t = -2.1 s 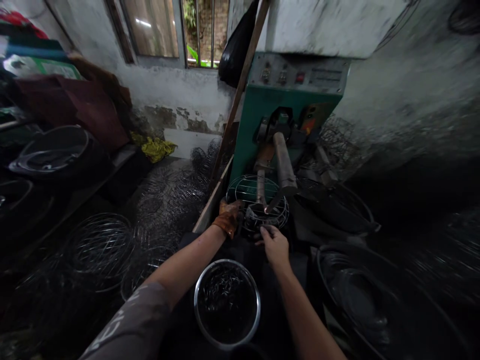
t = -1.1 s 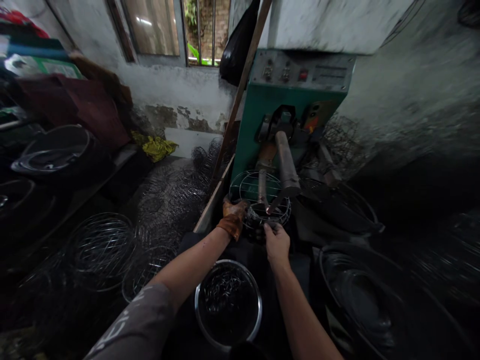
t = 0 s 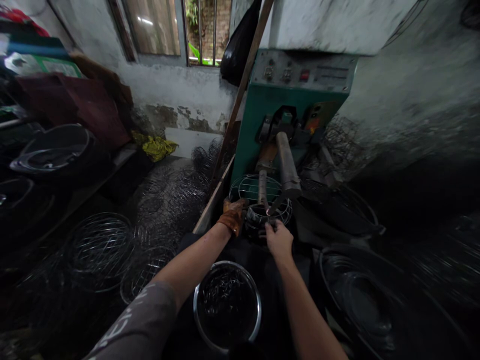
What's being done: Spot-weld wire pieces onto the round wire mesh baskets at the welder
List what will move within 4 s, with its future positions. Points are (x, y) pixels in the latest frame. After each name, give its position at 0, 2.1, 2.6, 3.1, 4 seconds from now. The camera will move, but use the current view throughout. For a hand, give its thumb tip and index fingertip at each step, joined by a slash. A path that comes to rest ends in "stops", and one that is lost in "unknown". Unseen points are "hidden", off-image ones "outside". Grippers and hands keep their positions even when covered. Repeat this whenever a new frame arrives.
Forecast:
left hand: (251, 200)/(240, 195) (240, 197)/(233, 192) (244, 201)/(234, 196) (242, 203)/(233, 198) (245, 205)/(233, 197)
right hand: (266, 223)/(265, 224) (222, 310)/(214, 300) (226, 318)/(215, 312) (223, 303)/(214, 299) (261, 229)/(259, 229)

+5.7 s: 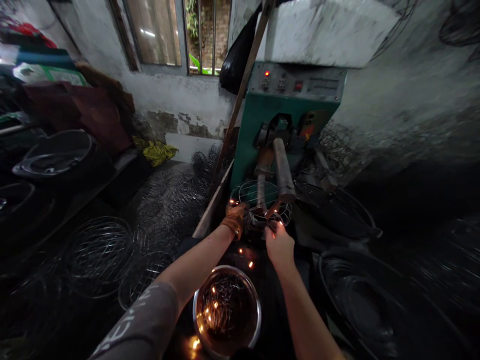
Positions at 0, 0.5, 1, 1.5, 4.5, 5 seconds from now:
right hand: (264, 229)/(261, 227) (217, 336)/(210, 330) (229, 289)/(225, 286) (260, 229)/(262, 235) (218, 338)/(213, 331) (219, 315)/(209, 308)

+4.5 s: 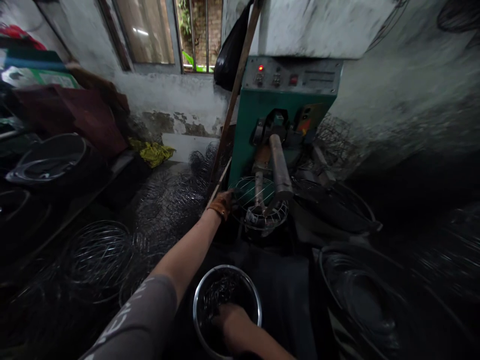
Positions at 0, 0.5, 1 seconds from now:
right hand: (219, 341)/(214, 334) (219, 319)/(210, 312) (253, 227)/(254, 230)

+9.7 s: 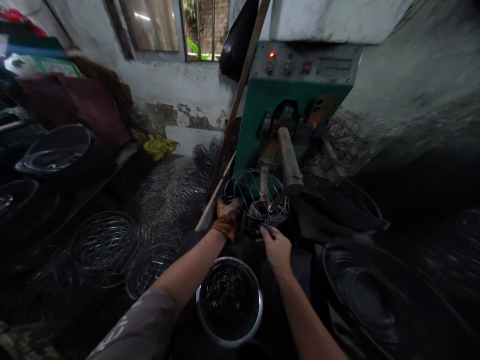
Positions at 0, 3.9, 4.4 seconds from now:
right hand: (262, 224)/(259, 225) (222, 320)/(220, 317) (219, 335)/(219, 321)

